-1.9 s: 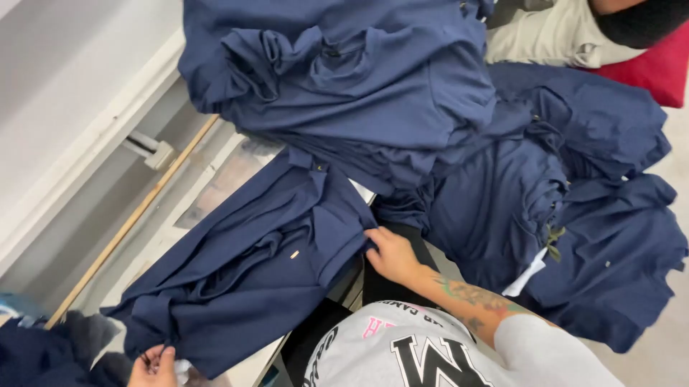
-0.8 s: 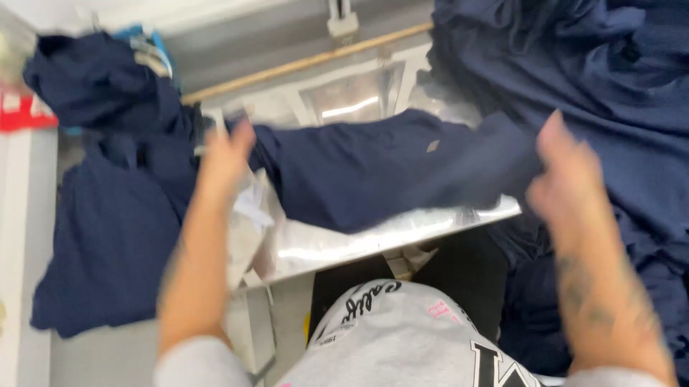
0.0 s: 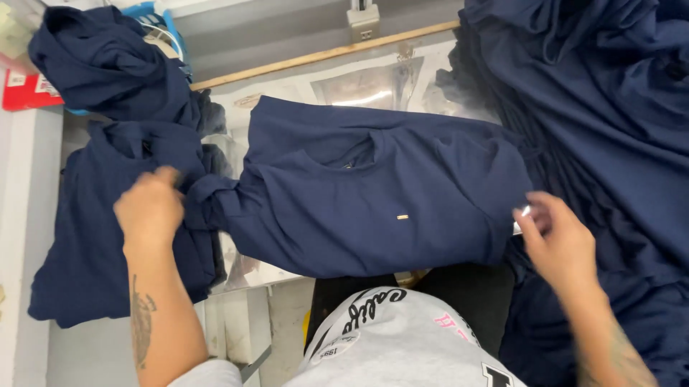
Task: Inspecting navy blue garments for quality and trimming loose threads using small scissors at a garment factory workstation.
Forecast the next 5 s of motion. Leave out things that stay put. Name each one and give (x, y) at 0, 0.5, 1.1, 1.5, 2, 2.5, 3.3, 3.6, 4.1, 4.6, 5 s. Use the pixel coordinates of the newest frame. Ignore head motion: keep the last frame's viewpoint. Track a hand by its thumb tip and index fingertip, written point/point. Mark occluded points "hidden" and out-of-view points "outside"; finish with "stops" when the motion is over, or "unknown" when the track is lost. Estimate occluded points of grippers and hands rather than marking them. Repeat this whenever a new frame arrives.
navy blue T-shirt: (371, 193) (370, 194) (370, 205) (369, 206) (367, 206) (377, 186) (381, 176) stops
small black thread snips: hidden (313, 160) (269, 171) (251, 155) (258, 147) (371, 203) (378, 201) (381, 204) (379, 205) (379, 207) (380, 211)
left hand: (186, 197)/(184, 175) (317, 168)/(308, 164) (290, 182)/(293, 169) (279, 159)/(281, 138) (287, 148)/(284, 122) (391, 195)/(401, 186) (393, 194)/(398, 189) (393, 195)/(398, 194) stops
right hand: (512, 222)/(518, 201) (396, 151)/(392, 142) (414, 167)/(397, 167) (424, 166)/(408, 164) (410, 183)/(398, 182) (404, 189)/(396, 188) (401, 196)/(401, 190) (400, 197)/(400, 195) (399, 199)/(401, 194) stops

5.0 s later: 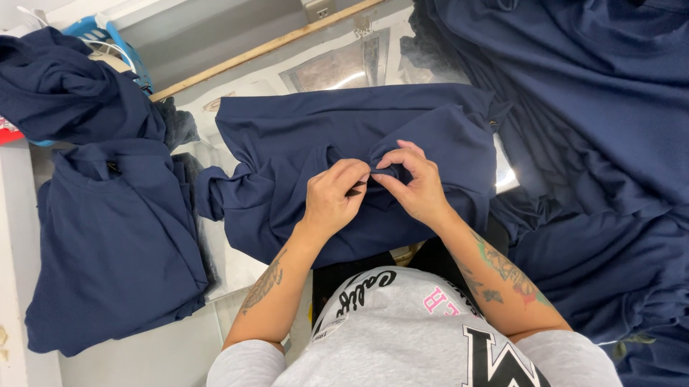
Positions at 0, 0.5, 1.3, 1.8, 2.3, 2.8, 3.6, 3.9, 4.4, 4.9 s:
navy blue T-shirt: (355, 154) (355, 151) (356, 161) (355, 163) (355, 163) (355, 162) (355, 162) (354, 161) (356, 170) (357, 173)
small black thread snips: (355, 189) (355, 193) (346, 195) (346, 196) (336, 197) (323, 187) (339, 195) (339, 193) (270, 203) (207, 212)
left hand: (364, 173)/(371, 172) (362, 170)/(363, 173) (366, 187)/(364, 188) (367, 189)/(365, 190) (360, 184)/(356, 183) (354, 182)/(353, 180) (358, 184)/(356, 184) (358, 185)/(357, 183) (221, 231)/(215, 235) (225, 200)/(226, 200)
right hand: (374, 174)/(379, 168) (376, 177)/(374, 176) (374, 174)/(371, 181) (375, 172)/(372, 179) (369, 173)/(357, 168) (363, 179)/(358, 173) (370, 183)/(369, 180) (369, 183)/(371, 173) (495, 199)/(510, 198) (492, 216)/(496, 214)

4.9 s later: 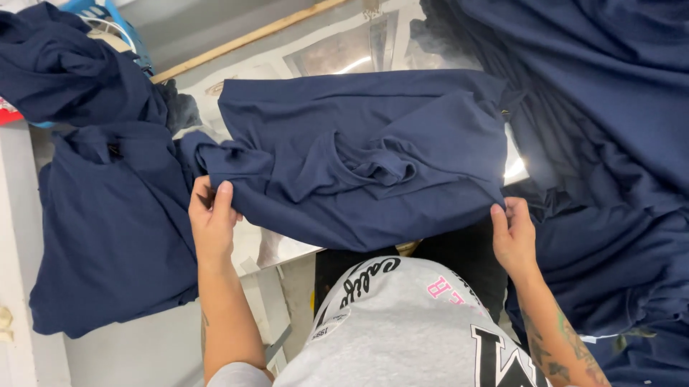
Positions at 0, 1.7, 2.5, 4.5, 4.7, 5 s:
navy blue T-shirt: (361, 161) outside (656, 23) (644, 53) (665, 62) (674, 57)
small black thread snips: (209, 198) hidden hidden outside outside outside
left hand: (227, 185)/(228, 186) outside outside outside outside outside

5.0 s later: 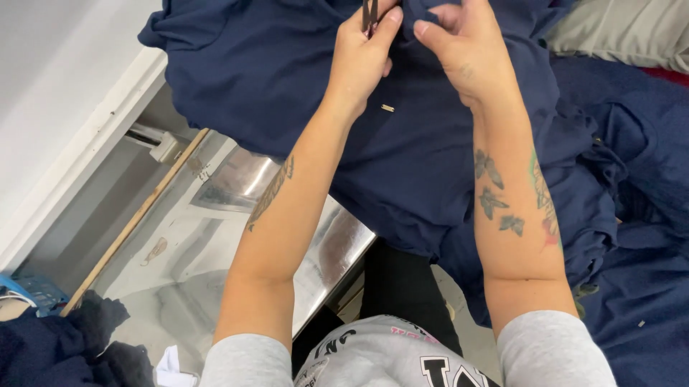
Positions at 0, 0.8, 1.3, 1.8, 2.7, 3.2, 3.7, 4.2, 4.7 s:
navy blue T-shirt: (393, 108) (385, 122) (391, 124) (390, 126) (396, 127) (396, 130) (396, 129) (395, 130) (380, 130)
small black thread snips: (369, 16) (384, 28) (380, 61) (377, 62) (386, 77) (385, 78) (377, 81) (374, 87) (359, 81)
left hand: (398, 12)/outside (411, 41)/(403, 49) (409, 75)/(407, 75) (408, 71)/(409, 72) (408, 79)/(412, 65) (399, 77)/(407, 67) (394, 81)/(398, 72) (395, 85)/(400, 78) (369, 88)/(375, 59)
right hand: (418, 26)/outside (413, 68)/(416, 73) (418, 65)/(413, 57) (423, 64)/(425, 77) (423, 67)/(422, 53) (417, 88)/(427, 48) (418, 77)/(421, 69) (413, 81)/(417, 76) (397, 105)/(413, 95)

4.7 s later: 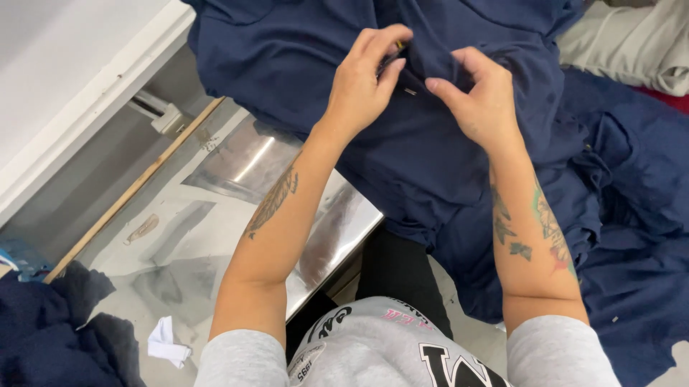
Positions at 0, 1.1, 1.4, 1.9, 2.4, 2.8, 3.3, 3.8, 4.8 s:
navy blue T-shirt: (404, 108) (308, 158) (323, 156) (333, 153) (329, 152) (331, 156) (330, 159) stops
small black thread snips: (390, 56) (197, 251) (235, 257) (246, 252) (247, 255) (251, 260) (255, 270) (253, 270) (263, 275)
left hand: (398, 65)/(410, 34) (210, 240)/(202, 228) (257, 252)/(254, 246) (272, 246)/(270, 243) (272, 247)/(270, 243) (275, 254)/(272, 249) (273, 258)/(271, 256) (271, 259)/(268, 257) (284, 261)/(275, 258)
right hand: (423, 84)/(439, 75) (253, 244)/(248, 242) (266, 231)/(258, 218) (271, 229)/(262, 227) (279, 235)/(280, 240) (284, 242)/(271, 238) (290, 239)/(273, 230) (285, 253)/(275, 242) (287, 239)/(277, 231)

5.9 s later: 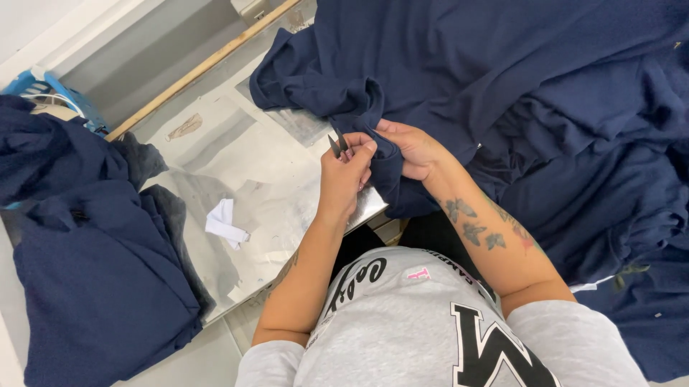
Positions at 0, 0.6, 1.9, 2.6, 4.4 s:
navy blue T-shirt: (458, 65) (459, 63) (455, 64) (450, 63) outside
small black thread snips: (338, 144) (341, 143) (342, 146) (358, 148) outside
left hand: (373, 144)/(373, 143) (375, 144)/(374, 142) (377, 145)/(375, 144) (387, 146)/(387, 142) outside
right hand: (369, 134)/(353, 126) (371, 135)/(354, 123) (388, 137)/(376, 121) (385, 126)/(382, 126) outside

